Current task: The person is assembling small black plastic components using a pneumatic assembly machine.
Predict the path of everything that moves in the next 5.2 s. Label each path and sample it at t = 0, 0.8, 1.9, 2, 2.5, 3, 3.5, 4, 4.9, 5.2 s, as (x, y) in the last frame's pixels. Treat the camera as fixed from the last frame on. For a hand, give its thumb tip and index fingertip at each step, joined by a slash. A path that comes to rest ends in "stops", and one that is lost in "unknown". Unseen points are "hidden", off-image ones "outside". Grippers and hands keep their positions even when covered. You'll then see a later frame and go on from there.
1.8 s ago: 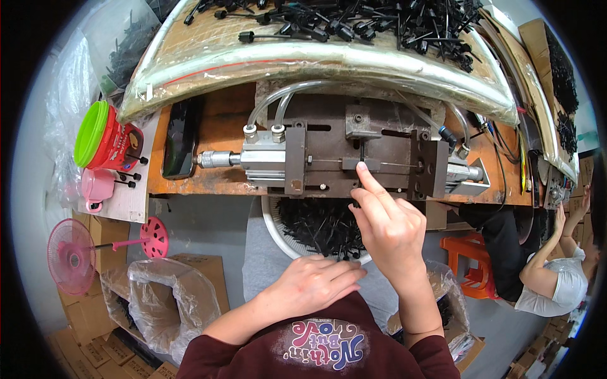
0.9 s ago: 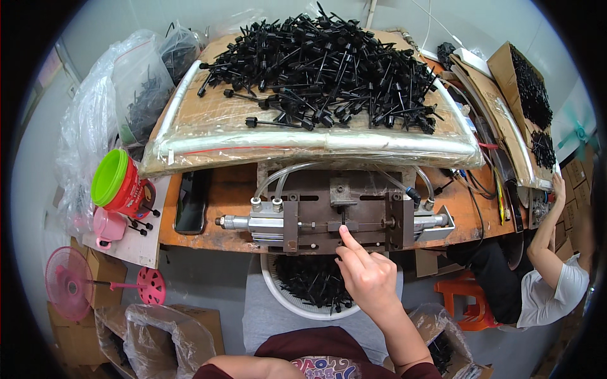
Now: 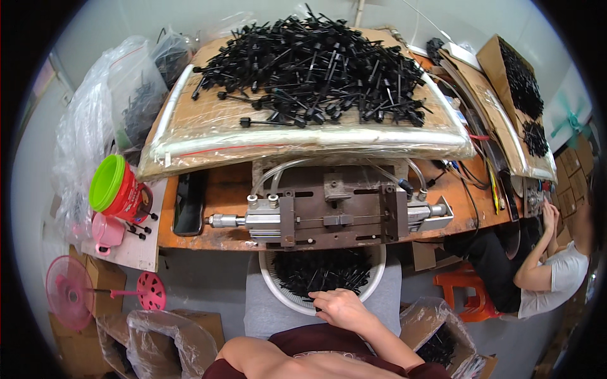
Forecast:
left hand: outside (348, 378)/outside (327, 371)/outside (328, 371)/outside (321, 331)/outside outside (313, 373)/outside outside (288, 249)/(303, 249) (284, 247)/(305, 246)
right hand: (320, 314)/(319, 307) (324, 316)/(325, 294) stops

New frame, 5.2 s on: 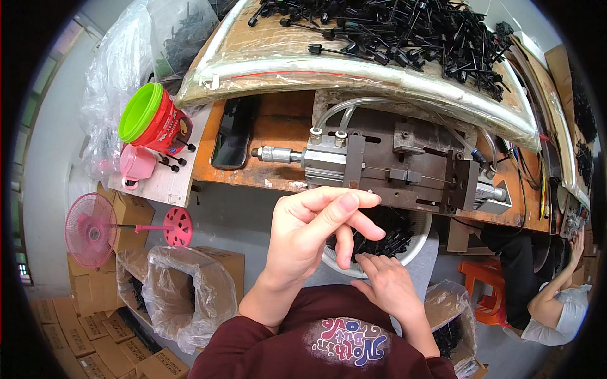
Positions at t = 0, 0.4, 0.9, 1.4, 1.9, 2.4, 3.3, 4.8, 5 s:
black plastic stem with cap: hidden hidden hidden hidden hidden hidden hidden (462, 39) (476, 47)
left hand: (345, 195)/(369, 198) (351, 211)/(363, 208) (349, 213)/(360, 208) (364, 249)/(338, 234) (377, 279)/(377, 267) (363, 271)/(356, 262) (349, 262)/(344, 272) (360, 260)/(351, 268) (361, 262)/(352, 272)
right hand: (355, 284)/(361, 256) (354, 284)/(360, 257) (354, 285)/(360, 259) (354, 286)/(359, 259) (413, 207)/(420, 196) (422, 59)/(418, 43) (371, 55)/(388, 38) (461, 49)/(459, 37) (483, 60)/(477, 44)

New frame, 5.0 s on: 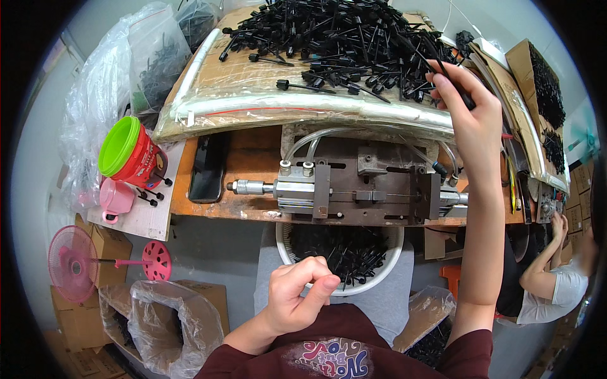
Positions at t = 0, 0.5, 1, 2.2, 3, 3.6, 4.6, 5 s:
black plastic stem with cap: (432, 68) (409, 185) (393, 220) (371, 191) hidden hidden hidden hidden
black plastic stem with cap: (450, 80) (426, 192) (403, 227) (415, 255) (400, 256) (393, 271) (394, 278) (393, 278)
black plastic stem with cap: hidden hidden hidden hidden hidden (402, 267) (386, 269) (382, 270)
black plastic stem with cap: hidden hidden hidden hidden (363, 284) (340, 310) (335, 338) (335, 339)
left hand: (338, 279)/(331, 288) (363, 273)/(338, 264) (383, 258)/(392, 239) (367, 235)/(371, 223) (384, 296)/(389, 262) (374, 305)/(387, 291) (365, 314)/(377, 301) (365, 312)/(376, 301)
right hand: (438, 80)/(433, 65) (415, 202)/(409, 180) (395, 241)/(388, 221) (416, 249)/(396, 256) (397, 250)/(381, 252) (415, 241)/(391, 242) (416, 246)/(401, 252) (410, 252)/(398, 255)

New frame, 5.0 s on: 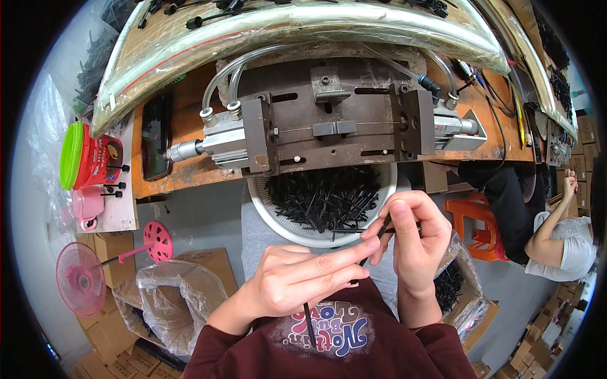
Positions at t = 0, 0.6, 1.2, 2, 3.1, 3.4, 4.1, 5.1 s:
black plastic stem with cap: (377, 239) (375, 237) (337, 126) (336, 121) hidden hidden hidden hidden
black plastic stem with cap: (360, 230) (359, 229) (419, 198) (389, 174) (339, 119) (338, 121) hidden hidden
black plastic stem with cap: (309, 320) (313, 314) (358, 217) (353, 209) (308, 183) (306, 191) (343, 221) (353, 231)
left hand: (346, 283)/(357, 270) (347, 278)/(354, 265) (336, 186)/(338, 168) (338, 183)/(339, 166) (301, 236)/(295, 191) (311, 248)/(303, 222) (327, 276)/(331, 259) (333, 278)/(338, 264)
right hand: (396, 203)/(381, 208) (393, 203)/(379, 206) (462, 235)/(422, 197) (378, 215)/(387, 202) (351, 182)/(346, 165) (347, 182)/(345, 167) (358, 169)/(345, 177) (376, 185)/(356, 192)

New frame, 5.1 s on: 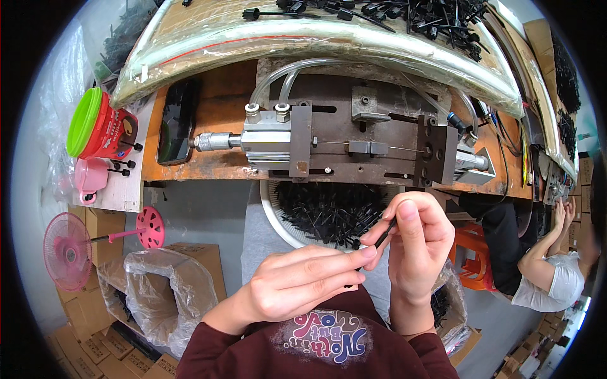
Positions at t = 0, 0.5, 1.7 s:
black plastic stem with cap: (377, 244) (375, 245) (368, 142)
left hand: (348, 287)/(358, 274) (351, 283)/(361, 269) (357, 198)/(363, 182)
right hand: (405, 205)/(385, 209) (400, 211)/(383, 208) (416, 12)/outside

